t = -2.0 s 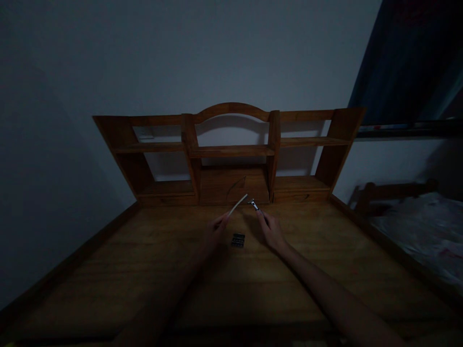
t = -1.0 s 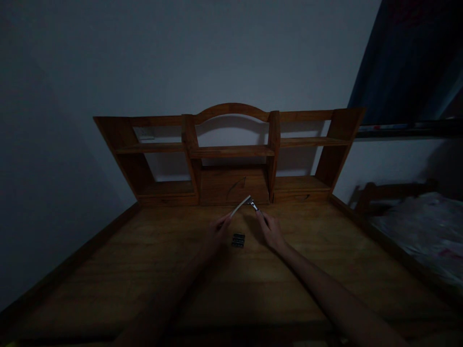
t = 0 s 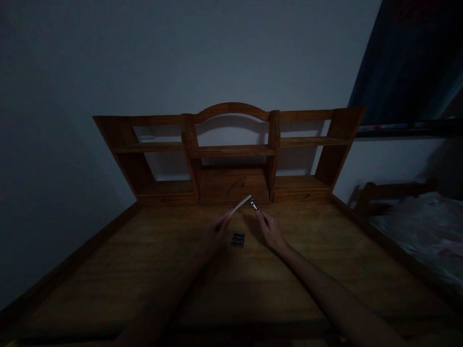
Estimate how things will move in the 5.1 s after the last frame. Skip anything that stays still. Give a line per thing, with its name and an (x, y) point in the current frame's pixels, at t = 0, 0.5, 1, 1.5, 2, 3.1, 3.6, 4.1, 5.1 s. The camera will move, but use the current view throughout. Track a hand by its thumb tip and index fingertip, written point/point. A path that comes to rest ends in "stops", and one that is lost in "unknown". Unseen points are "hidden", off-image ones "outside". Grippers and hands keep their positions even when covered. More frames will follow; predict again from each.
right hand: (258, 214)/(255, 220) (258, 214)/(254, 221) (256, 213)/(254, 210) (257, 214)/(254, 209) (256, 213)/(255, 209) (256, 213)/(254, 210) (255, 213)/(254, 211) (256, 213)/(254, 210) (257, 212)/(255, 206)

